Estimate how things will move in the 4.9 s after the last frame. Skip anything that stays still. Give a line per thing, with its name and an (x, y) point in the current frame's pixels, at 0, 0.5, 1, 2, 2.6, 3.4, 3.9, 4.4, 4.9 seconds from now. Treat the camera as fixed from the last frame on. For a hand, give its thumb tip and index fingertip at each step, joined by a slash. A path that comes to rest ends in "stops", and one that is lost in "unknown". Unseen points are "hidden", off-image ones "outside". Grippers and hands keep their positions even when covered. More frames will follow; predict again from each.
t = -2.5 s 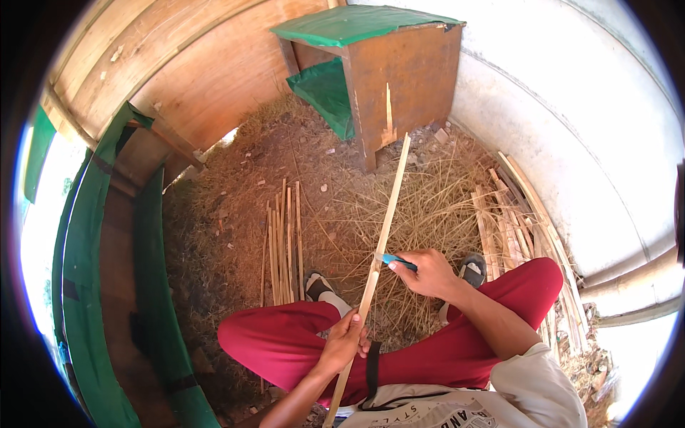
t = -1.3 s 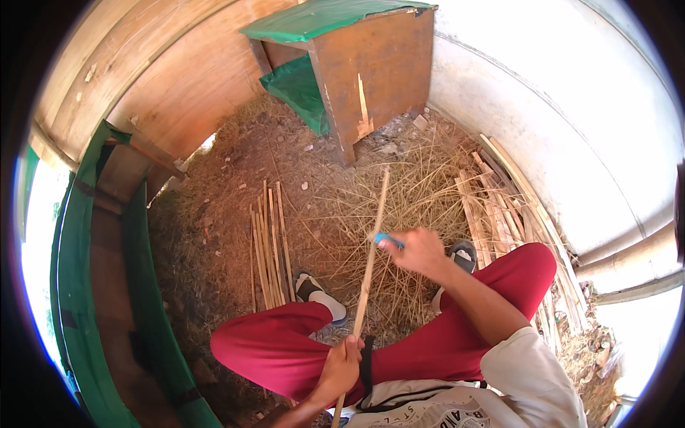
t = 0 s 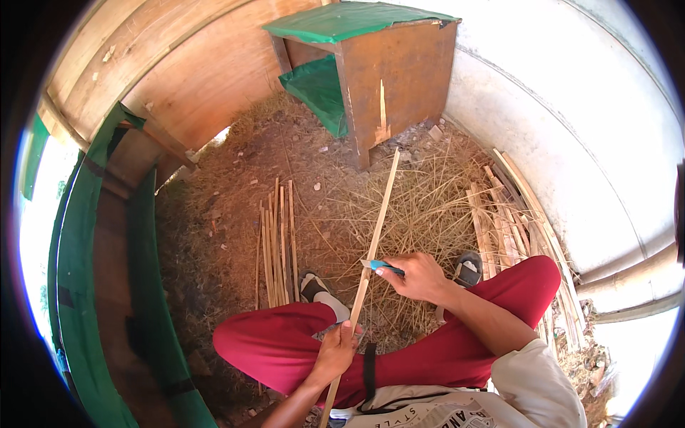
long bamboo strip: (362, 291) (360, 297) (359, 312) (343, 308) (361, 294) (360, 320) (355, 334) (355, 297) (359, 296)
blue utility knife: (383, 266) (380, 270) (383, 259) (382, 257) (378, 269) (390, 245) (429, 211) (375, 276) (377, 271)
left hand: (345, 321)/(357, 337) (347, 329)/(359, 344) (346, 339)/(358, 355) (327, 341)/(345, 355) (347, 324)/(362, 339) (343, 347)/(357, 364) (324, 388)/(323, 391) (337, 329)/(352, 348) (346, 325)/(359, 341)
right hand: (381, 273)/(386, 264) (378, 277)/(383, 266) (381, 263)/(388, 253) (380, 258)/(381, 253) (377, 275)/(383, 264) (386, 250)/(392, 243) (425, 212)/(432, 222) (373, 280)/(377, 274) (375, 276)/(381, 268)

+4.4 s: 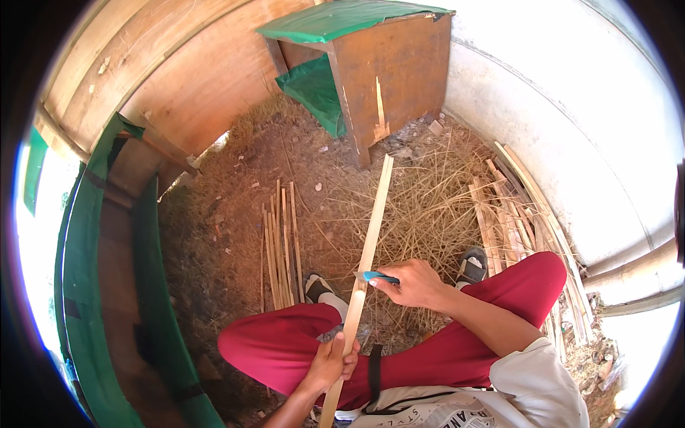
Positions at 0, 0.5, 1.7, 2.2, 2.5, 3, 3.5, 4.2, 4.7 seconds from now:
long bamboo strip: (358, 299) (361, 297) (356, 335) (342, 321) (357, 290) (361, 288) (362, 303) (347, 331) (335, 297)
blue utility knife: (377, 277) (378, 272) (410, 220) (407, 220) (384, 267) (382, 266) (388, 247) (433, 210) (413, 208)
left hand: (340, 331)/(356, 349) (349, 327)/(363, 343) (328, 393)/(327, 393) (326, 367)/(336, 374) (349, 328)/(352, 334) (356, 328)/(356, 335) (353, 344)/(355, 353) (327, 378)/(330, 386) (316, 337)/(339, 347)
right hand: (374, 281)/(378, 275) (377, 276)/(382, 268) (407, 220)/(417, 226) (401, 224)/(409, 230) (380, 271)/(383, 264) (379, 272)/(385, 262) (386, 251)/(392, 242) (430, 213)/(439, 222) (416, 216)/(421, 218)

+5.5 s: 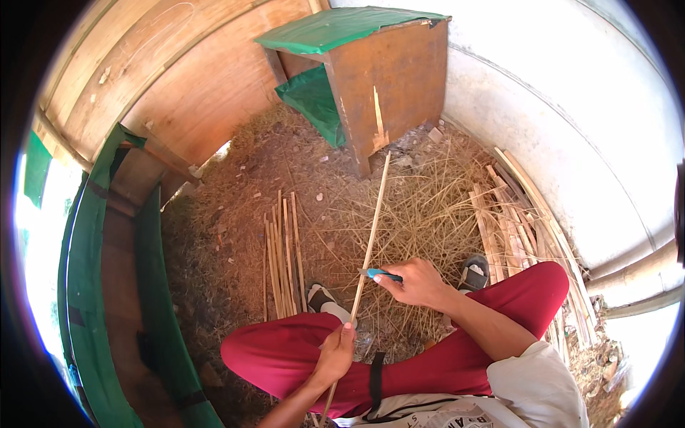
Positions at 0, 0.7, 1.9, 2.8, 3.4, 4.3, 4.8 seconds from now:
long bamboo strip: (359, 294) (358, 299) (345, 340) (360, 296) (366, 298) (371, 312) (371, 330)
blue utility knife: (381, 275) (378, 275) (422, 239) (386, 272) (387, 275) (394, 262) (406, 251)
left hand: (346, 323)/(354, 341) (347, 330)/(354, 351) (330, 389)/(333, 402) (352, 337)/(359, 349) (370, 335)/(361, 336) (372, 342)/(363, 352) (366, 369)/(356, 375)
right hand: (378, 280)/(381, 274) (376, 281)/(382, 272) (420, 239)/(435, 242) (387, 279)/(397, 275) (404, 272)/(408, 276) (409, 264)/(413, 267) (419, 249)/(423, 252)

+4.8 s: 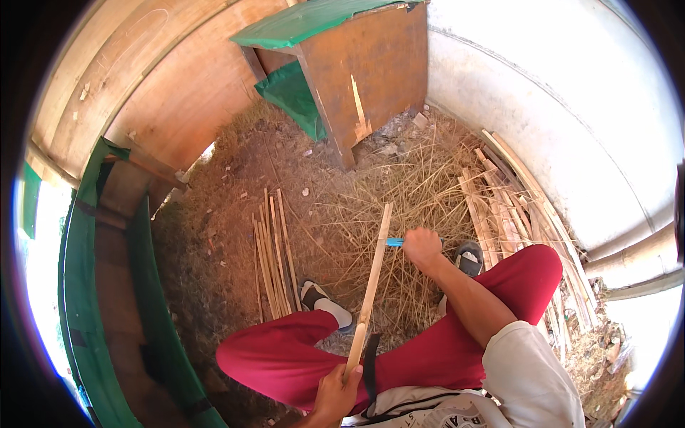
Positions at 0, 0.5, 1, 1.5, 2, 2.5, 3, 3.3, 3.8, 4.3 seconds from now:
long bamboo strip: (362, 328) (359, 349) (336, 350) (327, 303) (340, 295) (352, 293) (353, 290) (357, 290) (362, 289) (366, 296)
blue utility knife: (395, 243) (403, 242) (415, 233) (398, 217) (400, 234) (389, 247) (392, 242) (387, 252) (385, 259) (384, 260)
left hand: (359, 368)/(351, 374) (347, 391)/(345, 391) (324, 397)/(322, 401) (330, 355)/(323, 358) (342, 347)/(332, 347) (344, 340)/(351, 352) (331, 330)/(348, 348) (337, 328)/(354, 345) (357, 327)/(366, 340) (361, 328)/(365, 347)
right hand: (408, 241)/(412, 244) (418, 240)/(421, 242) (427, 238)/(431, 238) (391, 226)/(404, 230) (391, 241)/(406, 245) (391, 251)/(399, 250) (396, 248)/(400, 245) (400, 257)/(401, 252) (400, 261)/(402, 259) (401, 256)/(404, 259)

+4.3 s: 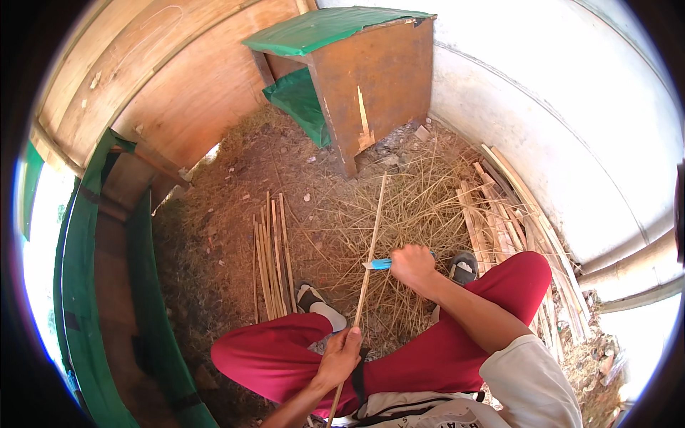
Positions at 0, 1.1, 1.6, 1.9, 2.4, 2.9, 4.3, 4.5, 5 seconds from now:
long bamboo strip: (362, 297) (360, 343) (334, 339) (342, 306) (352, 292) (355, 292) (355, 345) (353, 352) (322, 332)
blue utility knife: (381, 264) (410, 238) (419, 230) (400, 219) (379, 258) (374, 270) (395, 247) (402, 243) (402, 231)
left hand: (356, 328)/(359, 347) (338, 380)/(345, 393) (318, 380)/(326, 387) (322, 346)/(342, 350) (344, 331)/(350, 341) (365, 335)/(351, 341) (351, 407)/(339, 403) (347, 411)/(336, 406) (326, 391)/(320, 386)
right hand: (398, 262)/(400, 264) (421, 239)/(423, 240) (430, 237)/(433, 238) (406, 230)/(410, 230) (389, 264)/(391, 262) (392, 272)/(395, 273) (408, 246)/(411, 247) (414, 244)/(417, 245) (412, 241)/(417, 240)

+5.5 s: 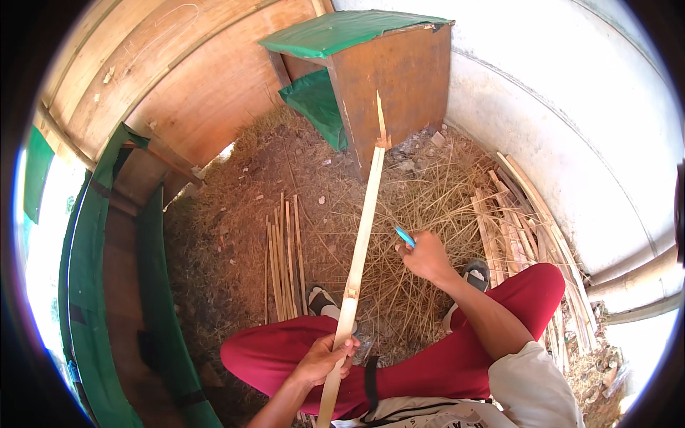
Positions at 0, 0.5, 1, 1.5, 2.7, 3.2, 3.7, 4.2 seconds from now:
long bamboo strip: (351, 294) (357, 295) (359, 295) (368, 296) (351, 348) (345, 320) (359, 308) (363, 299)
blue utility knife: (405, 236) (404, 244) (390, 263) (385, 271) (438, 229) (406, 229) (382, 271) (380, 281)
left hand: (350, 339)/(357, 344) (358, 340)/(361, 347) (365, 337)/(354, 341) (379, 344)/(361, 348) (350, 407)/(337, 400) (349, 384)/(330, 378) (359, 365)/(348, 365) (362, 342)/(357, 338)
right hand: (403, 248)/(411, 251) (403, 253)/(410, 255) (402, 270)/(403, 267) (402, 270)/(404, 272) (446, 236)/(448, 238) (419, 244)/(421, 241) (399, 277)/(396, 274) (401, 285)/(399, 283)

